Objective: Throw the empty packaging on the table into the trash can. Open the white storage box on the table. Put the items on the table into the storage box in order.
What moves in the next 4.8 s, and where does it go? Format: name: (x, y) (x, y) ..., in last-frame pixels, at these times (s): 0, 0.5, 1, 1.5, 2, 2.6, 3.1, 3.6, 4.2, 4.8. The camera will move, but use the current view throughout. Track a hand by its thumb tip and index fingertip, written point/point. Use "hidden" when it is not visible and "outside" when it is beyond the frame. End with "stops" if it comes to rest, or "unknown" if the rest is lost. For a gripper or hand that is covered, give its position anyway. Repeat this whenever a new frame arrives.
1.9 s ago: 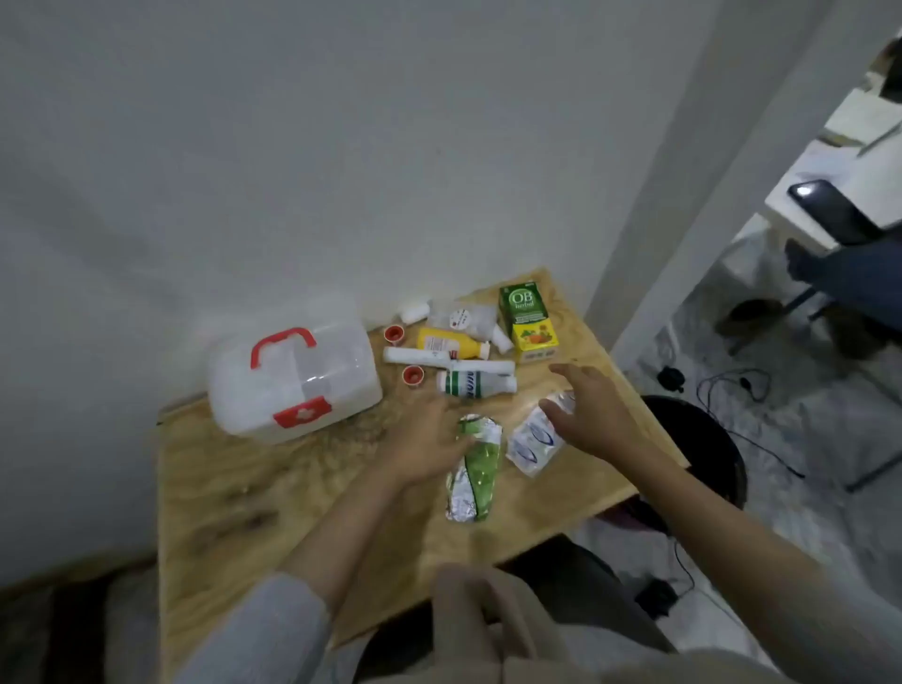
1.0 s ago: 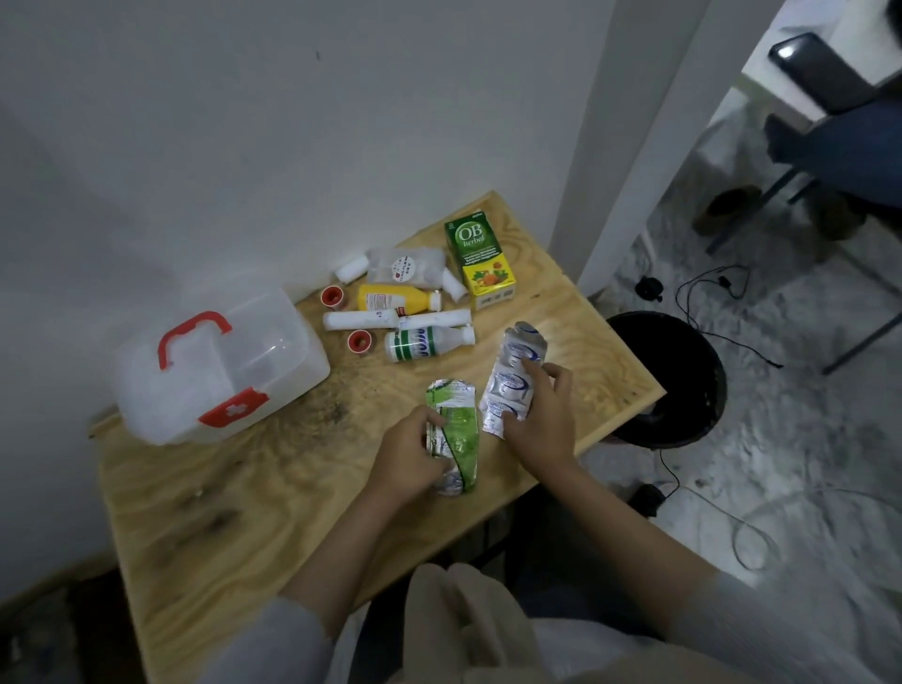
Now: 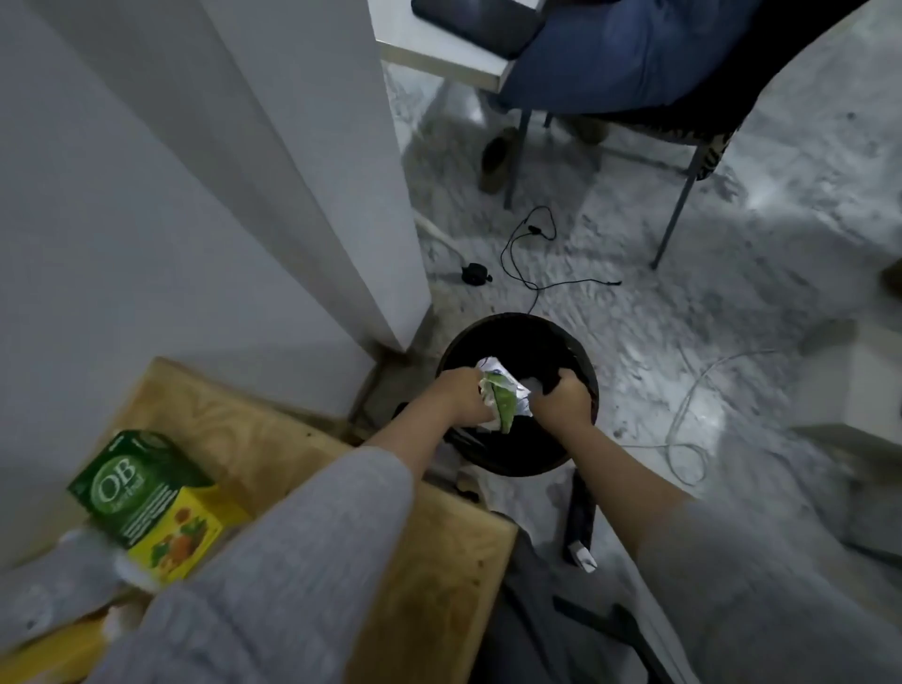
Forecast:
green and yellow medicine carton: (152, 508) (152, 508) (152, 508) (152, 508) (152, 508) (152, 508) (152, 508) (152, 508) (152, 508) (157, 531)
left hand: (498, 405)/(483, 383) (454, 387)/(420, 343) outside outside outside outside outside outside outside outside
right hand: (530, 393)/(551, 378) (484, 369)/(512, 341) outside outside outside outside unknown

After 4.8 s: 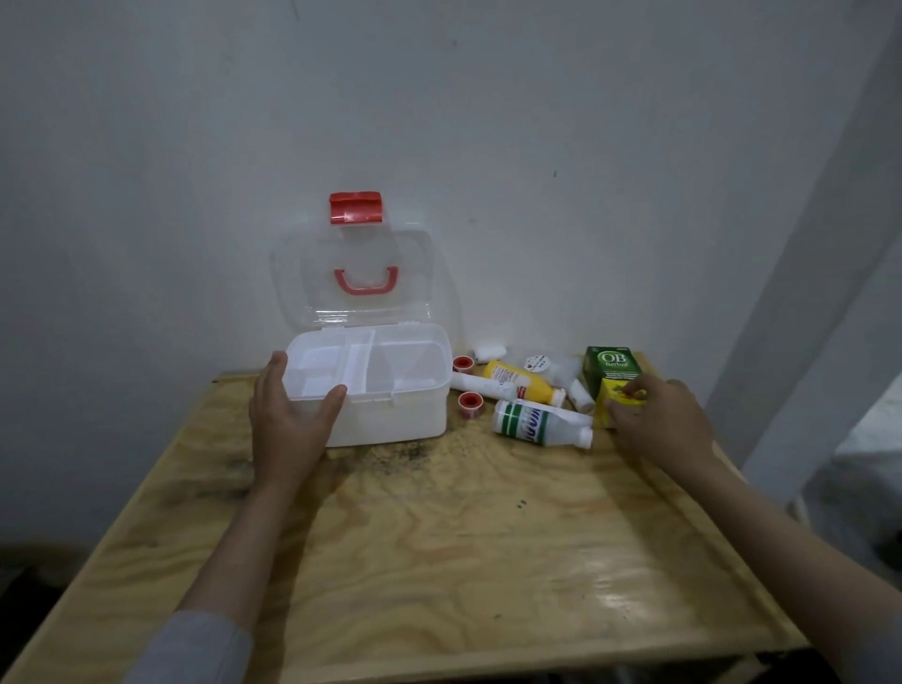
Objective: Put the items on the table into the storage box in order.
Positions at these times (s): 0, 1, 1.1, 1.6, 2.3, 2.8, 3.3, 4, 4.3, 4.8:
green and yellow medicine carton: (615, 384) (405, 352) (400, 358) (388, 374) stops
clear bottle with round label: (545, 367) (545, 367) (545, 367) (545, 367) (545, 367) (545, 367) (543, 348) (407, 350) (391, 353) hidden
right hand: (612, 401)/(627, 392) (424, 331)/(420, 324) (414, 349)/(410, 337) (404, 379)/(404, 369) (488, 324)/(481, 314) (568, 389)/(558, 357) (569, 369)/(566, 346) (428, 354)/(425, 332) (414, 360)/(408, 342) (389, 364)/(380, 353)

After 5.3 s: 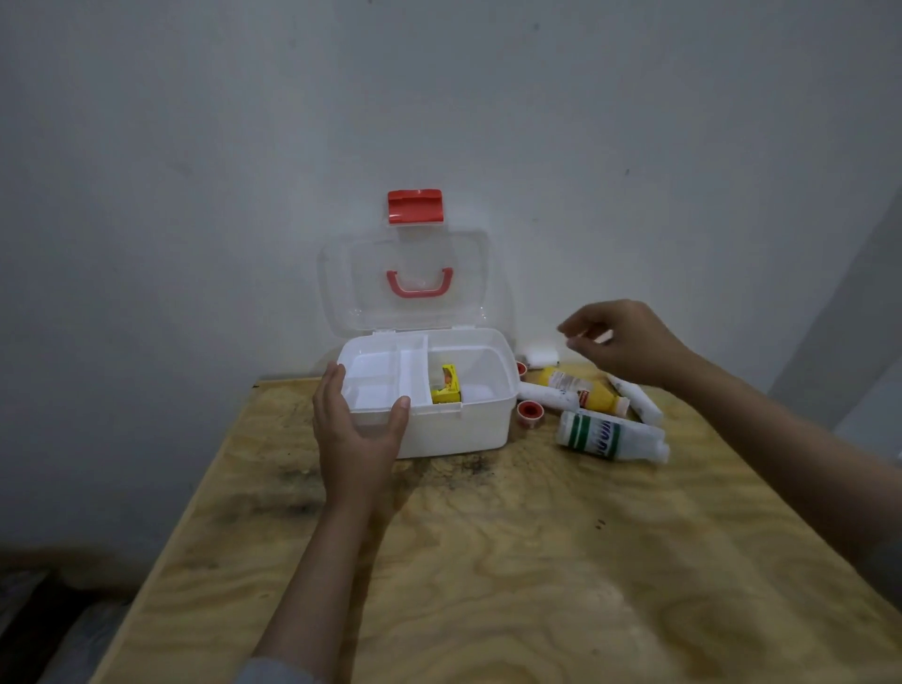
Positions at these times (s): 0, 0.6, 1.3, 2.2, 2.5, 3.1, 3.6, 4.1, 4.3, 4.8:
white bottle with green striped label: (610, 437) (612, 437) (532, 352) (448, 380) stops
long white gauze roll: (629, 424) (629, 424) (629, 424) (629, 424) (629, 424) (618, 434) (655, 365) (647, 380) (649, 381) (664, 372)
long white gauze roll: (637, 399) (637, 399) (637, 399) (637, 399) (637, 399) (637, 399) (637, 399) (643, 389) (643, 389) (668, 386)
right hand: (572, 341)/(560, 333) (646, 465)/(639, 433) (569, 350)/(569, 321) (474, 373)/(462, 348) (580, 361)/(573, 348) (644, 445)/(638, 436) (666, 385)/(661, 380) (639, 406)/(643, 388) (643, 405)/(642, 393) (663, 409)/(670, 397)

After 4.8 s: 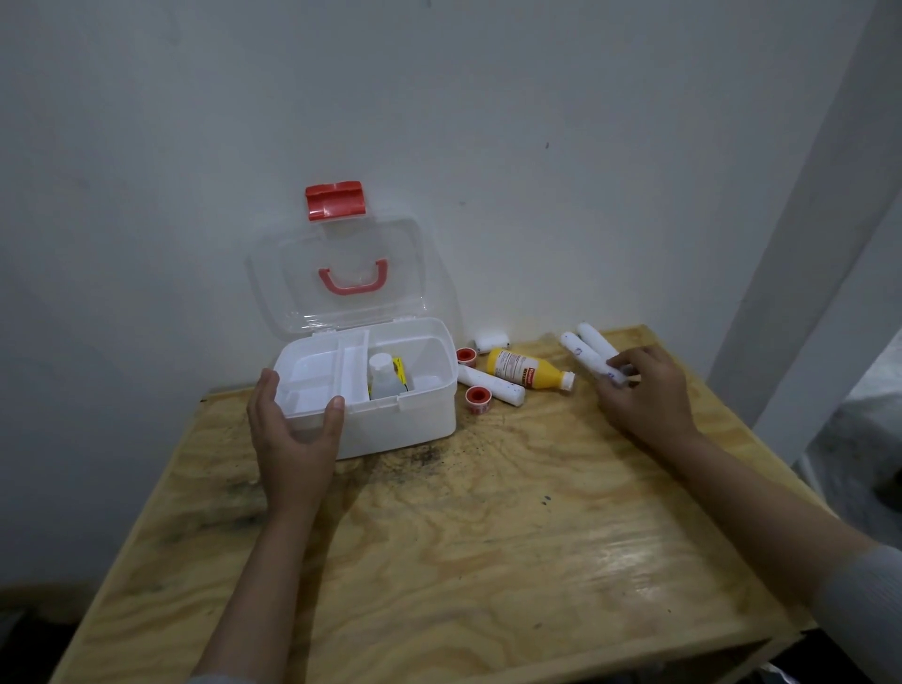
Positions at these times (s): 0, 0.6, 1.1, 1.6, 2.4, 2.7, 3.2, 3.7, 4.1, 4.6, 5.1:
yellow bottle with white cap: (527, 371) (527, 371) (527, 371) (527, 371) (533, 360) (518, 317) (437, 357) (432, 374) stops
long white gauze roll: (599, 344) (430, 330) hidden hidden hidden hidden hidden hidden hidden hidden hidden
long white gauze roll: (591, 358) (439, 338) (424, 360) (421, 341) stops
long white gauze roll: (492, 386) (492, 386) (492, 386) (492, 386) (492, 386) (492, 386) (492, 386) (492, 386) (491, 384) (495, 382) (488, 304)
left hand: (335, 399)/(275, 371) (333, 398)/(274, 369) (334, 398)/(273, 366) (334, 398)/(272, 368) (334, 398)/(274, 369) (334, 399)/(275, 369) (335, 397)/(272, 368) (335, 396)/(273, 368) (335, 393)/(271, 360) (351, 387)/(286, 351) (355, 387)/(287, 350)
right hand: (606, 380)/(612, 367) (462, 326)/(445, 318) (444, 350)/(422, 347) (484, 324)/(474, 310) (571, 369)/(566, 360) (557, 316)/(559, 306) (439, 337)/(445, 326) (452, 339)/(455, 327) (512, 399)/(508, 383) (524, 390)/(519, 382) (529, 314)/(526, 304)

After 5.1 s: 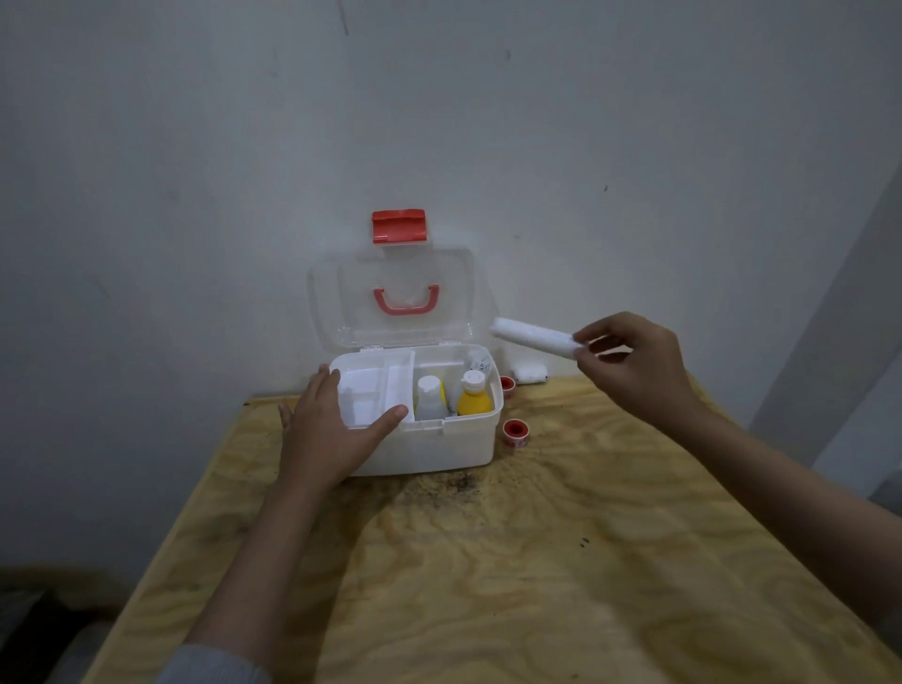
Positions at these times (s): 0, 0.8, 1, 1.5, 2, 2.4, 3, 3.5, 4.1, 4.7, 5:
long white gauze roll: (538, 337) (392, 385) stops
short white gauze roll: (530, 374) (530, 374) (530, 374) (530, 374) (525, 369) (513, 325) (353, 412) stops
red and white tape roll: (507, 385) (507, 385) (507, 385) (507, 385) (507, 385) (507, 385) (507, 385) (507, 385) (507, 385) (529, 395) (541, 390)
right hand: (580, 351)/(578, 341) (394, 386)/(395, 370) (414, 371)/(416, 362) (542, 377)/(538, 360) (539, 374)/(534, 372) (515, 328)/(521, 321) (359, 401)/(347, 392) (464, 351)/(457, 344) (514, 418)/(513, 412) (526, 410)/(520, 409) (534, 436)/(528, 428)

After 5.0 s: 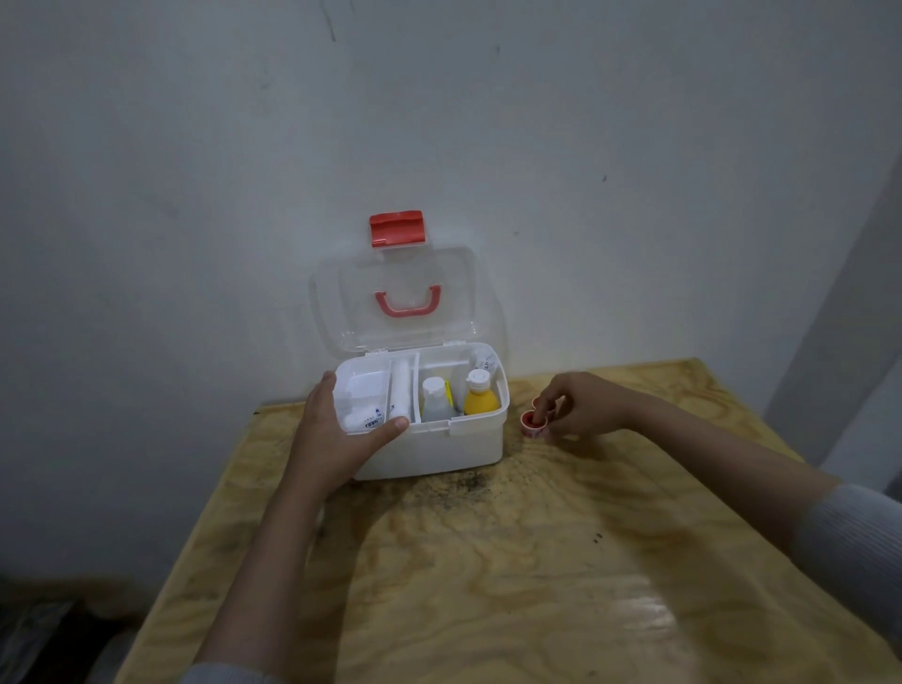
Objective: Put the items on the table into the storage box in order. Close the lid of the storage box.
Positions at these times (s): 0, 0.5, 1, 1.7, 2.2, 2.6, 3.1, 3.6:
white first aid box with clear lid and red latch: (417, 386) (417, 387) (416, 389) (412, 390) (413, 384) (406, 390) (410, 417) (408, 416)
red and white tape roll: (533, 422) (541, 390) (392, 345) (343, 387) (343, 387) (343, 387) hidden hidden
red and white tape roll: (548, 386) (571, 377) (415, 325) (362, 371) (362, 374) (362, 374) hidden hidden
left hand: (407, 419)/(341, 364) (404, 420)/(335, 368) (409, 420)/(345, 367) (407, 418)/(338, 363) (407, 419)/(339, 366) (410, 419)/(301, 355) (380, 425)/(348, 378) (361, 418)/(346, 380)
right hand: (543, 433)/(536, 425) (541, 400)/(544, 389) (391, 351)/(397, 336) (359, 372)/(354, 358) (405, 250)/(423, 219) (410, 288)/(438, 242) (419, 419)/(433, 373) (421, 432)/(431, 389)

